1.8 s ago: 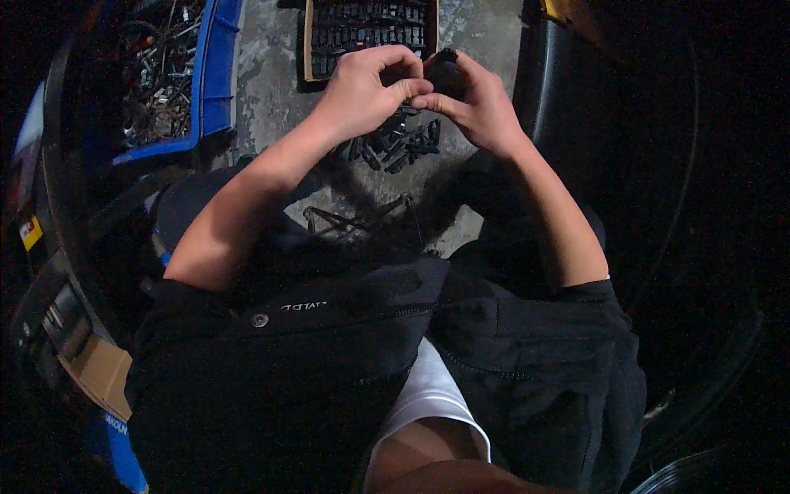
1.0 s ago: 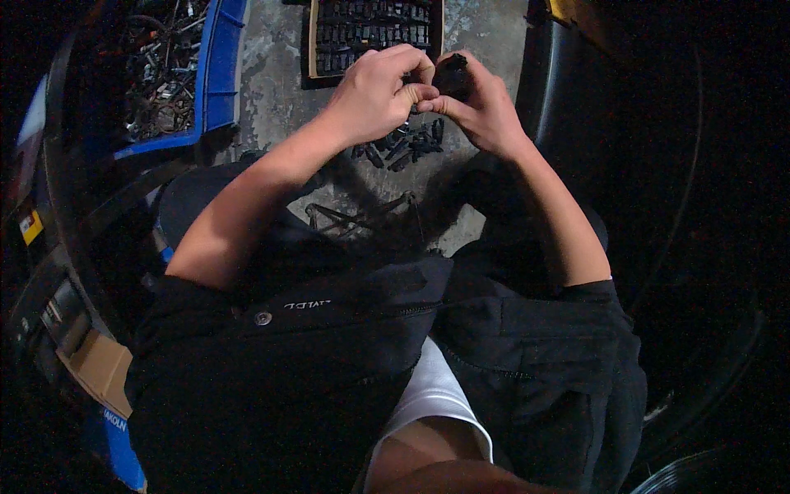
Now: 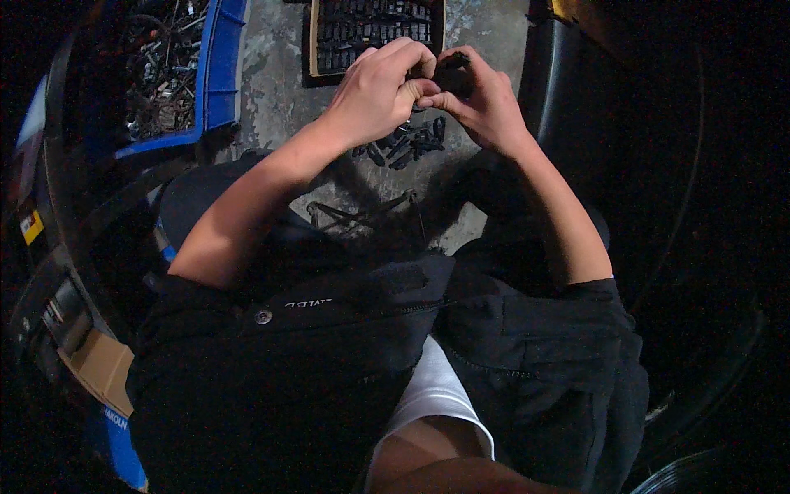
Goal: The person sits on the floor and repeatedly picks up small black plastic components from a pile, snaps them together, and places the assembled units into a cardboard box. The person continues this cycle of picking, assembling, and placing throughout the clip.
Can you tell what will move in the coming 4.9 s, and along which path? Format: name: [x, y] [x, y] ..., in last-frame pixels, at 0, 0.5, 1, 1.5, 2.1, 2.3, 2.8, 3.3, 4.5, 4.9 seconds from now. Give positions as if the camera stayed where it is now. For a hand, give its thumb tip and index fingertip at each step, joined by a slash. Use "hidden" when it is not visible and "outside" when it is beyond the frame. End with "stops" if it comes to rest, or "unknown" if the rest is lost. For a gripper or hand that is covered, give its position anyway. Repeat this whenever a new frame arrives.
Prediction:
small black plastic component: [453, 74] [459, 61] [448, 64] [441, 73] [443, 60] [441, 55] [428, 53] [421, 56] [445, 51] [445, 46]
left hand: [421, 81]/[422, 69] [434, 71]/[430, 53] [428, 77]/[425, 58] [423, 88]/[414, 67] [435, 79]/[441, 39] [426, 56]/[426, 23] [425, 63]/[432, 40] [422, 73]/[429, 49] [433, 60]/[421, 17] [430, 60]/[423, 28]
right hand: [425, 101]/[440, 65] [434, 87]/[438, 52] [435, 86]/[432, 62] [432, 78]/[431, 71] [466, 51]/[443, 47] [464, 53]/[445, 48] [452, 65]/[443, 52] [442, 81]/[437, 59] [455, 69]/[455, 55] [453, 70]/[456, 47]

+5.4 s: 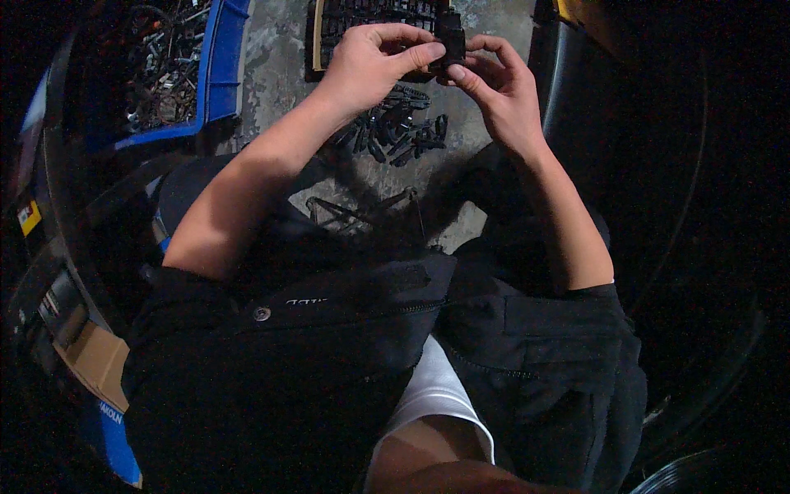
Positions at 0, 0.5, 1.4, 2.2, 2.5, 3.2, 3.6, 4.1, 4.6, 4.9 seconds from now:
small black plastic component: [451, 41] [441, 47] [437, 52] [446, 51] [439, 69] [450, 74] [451, 53] [443, 48] [420, 31] [428, 44]
left hand: [440, 55]/[434, 46] [436, 55]/[427, 39] [429, 52]/[424, 34] [427, 49]/[428, 21] [432, 56]/[439, 42] [420, 56]/[425, 43] [423, 40]/[418, 34] [411, 29]/[411, 36] [391, 17]/[395, 29] [402, 30]/[407, 30]
right hand: [453, 73]/[461, 49] [439, 76]/[453, 52] [436, 82]/[449, 57] [452, 67]/[452, 51] [455, 71]/[451, 72] [480, 63]/[478, 59] [482, 53]/[481, 54] [478, 47]/[469, 61] [454, 33]/[440, 49] [455, 48]/[445, 50]

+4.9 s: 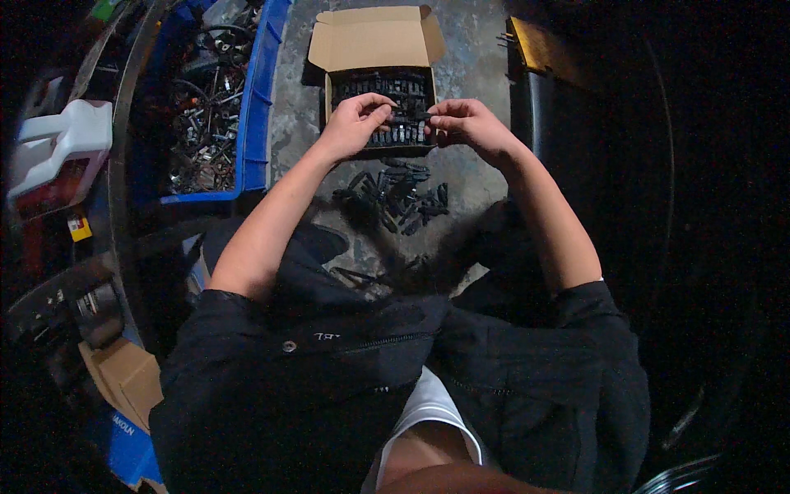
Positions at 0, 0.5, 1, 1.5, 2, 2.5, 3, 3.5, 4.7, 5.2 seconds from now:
small black plastic component: [411, 117] [425, 109] [422, 115] [416, 109] [410, 102] [414, 112] [413, 113] [412, 115] [416, 105] [420, 114]
left hand: [389, 108]/[394, 107] [394, 116]/[397, 110] [397, 116]/[397, 108] [405, 116]/[403, 96] [404, 120]/[399, 90] [404, 124]/[407, 101] [407, 124]/[410, 100] [406, 121]/[411, 101] [404, 112]/[409, 101] [410, 121]/[411, 108]
right hand: [431, 116]/[425, 119] [441, 109]/[440, 105] [441, 112]/[436, 102] [429, 113]/[431, 99] [426, 111]/[427, 90] [431, 123]/[424, 95] [434, 126]/[419, 101] [427, 129]/[418, 105] [427, 107]/[421, 100] [424, 115]/[424, 116]

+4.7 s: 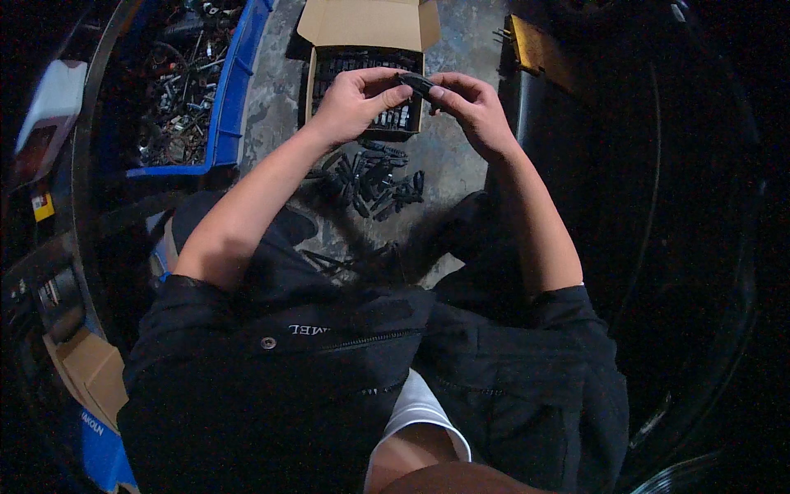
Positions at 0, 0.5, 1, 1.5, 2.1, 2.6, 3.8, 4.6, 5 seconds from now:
small black plastic component: [420, 86] [422, 97] [401, 118] [411, 103] [418, 112] [395, 127] hidden hidden hidden
small black plastic component: [418, 182] [418, 182] [418, 182] [418, 182] [418, 182] [418, 182] [419, 179] [371, 137] [389, 100]
left hand: [407, 92]/[411, 82] [412, 103]/[413, 90] [404, 127]/[408, 112] [400, 99]/[403, 83] [352, 181]/[360, 179] [358, 175]/[369, 167] [359, 171]/[371, 162] [388, 139]/[385, 114] [390, 108]/[387, 94]
right hand: [433, 90]/[425, 82] [427, 98]/[425, 100] [416, 130]/[426, 120] [417, 110]/[418, 84] [412, 117]/[421, 105] [406, 138]/[399, 126] [418, 191]/[431, 188] [403, 134]/[398, 129] [414, 120]/[407, 103]

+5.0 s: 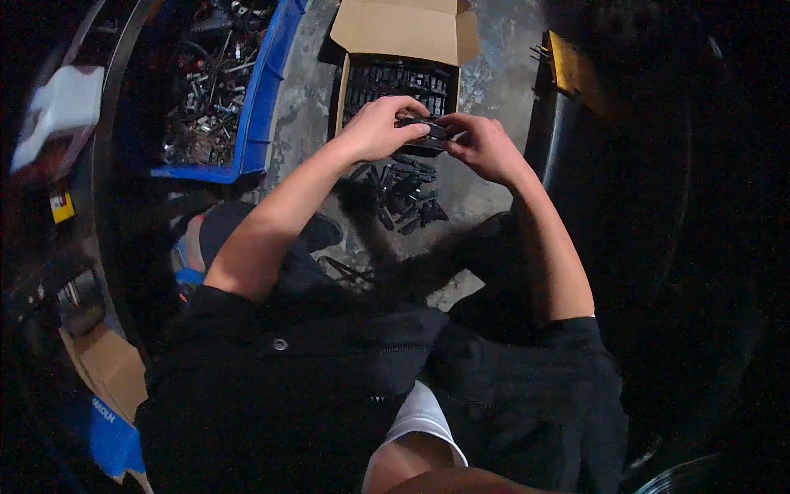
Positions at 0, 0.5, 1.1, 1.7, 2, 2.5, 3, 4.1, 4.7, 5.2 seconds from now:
small black plastic component: [426, 130] [462, 96] [442, 94] [351, 89] hidden hidden hidden hidden hidden hidden
small black plastic component: hidden hidden hidden hidden hidden hidden hidden [379, 162] [439, 127] [437, 146]
left hand: [425, 130]/[422, 113] [435, 123]/[428, 78] [421, 108]/[413, 81] [350, 98]/[337, 89] [357, 84]/[343, 83] [353, 78]/[346, 77] [324, 106]/[317, 102] [380, 170]/[373, 155] [428, 134]/[433, 102] [417, 142]/[425, 122]
right hand: [449, 144]/[442, 125] [444, 118]/[450, 111] [424, 124]/[432, 107] [414, 169]/[412, 156] [434, 163]/[429, 153] [433, 161]/[434, 151] [440, 162]/[435, 149] [448, 174]/[445, 158] [452, 141]/[450, 118] [448, 159]/[443, 138]

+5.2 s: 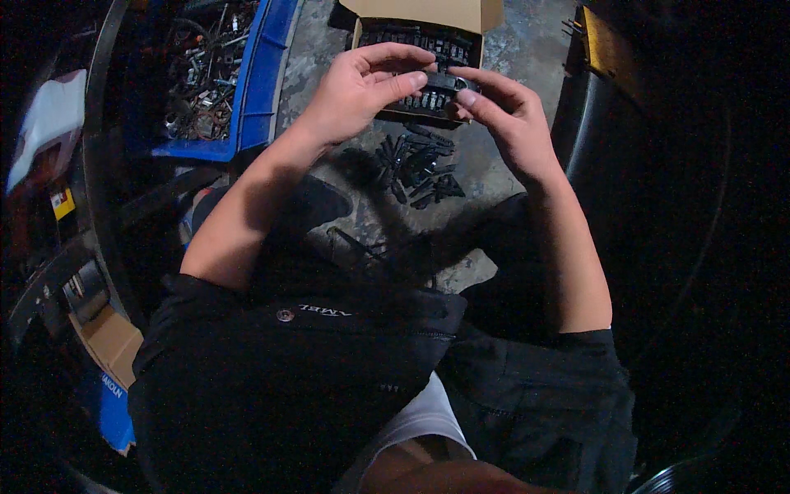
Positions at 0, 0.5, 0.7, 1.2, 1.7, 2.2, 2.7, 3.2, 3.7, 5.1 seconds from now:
small black plastic component: [444, 84] [439, 86] [442, 87] [432, 75] [431, 79] [421, 67] [419, 56] [414, 43] [429, 55] [429, 55]
left hand: [419, 79]/[429, 59] [424, 84]/[434, 69] [427, 84]/[437, 73] [421, 61]/[434, 57] [432, 72]/[440, 89] [424, 63]/[438, 74] [426, 66]/[431, 35] [427, 64]/[428, 41] [432, 68]/[441, 46] [428, 58]/[436, 35]
right hand: [458, 96]/[451, 76] [460, 94]/[452, 81] [461, 94]/[455, 83] [448, 99]/[441, 66] [450, 94]/[448, 57] [467, 78]/[463, 51] [470, 64]/[466, 40] [459, 72]/[464, 50] [455, 75]/[455, 53] [452, 73]/[459, 49]

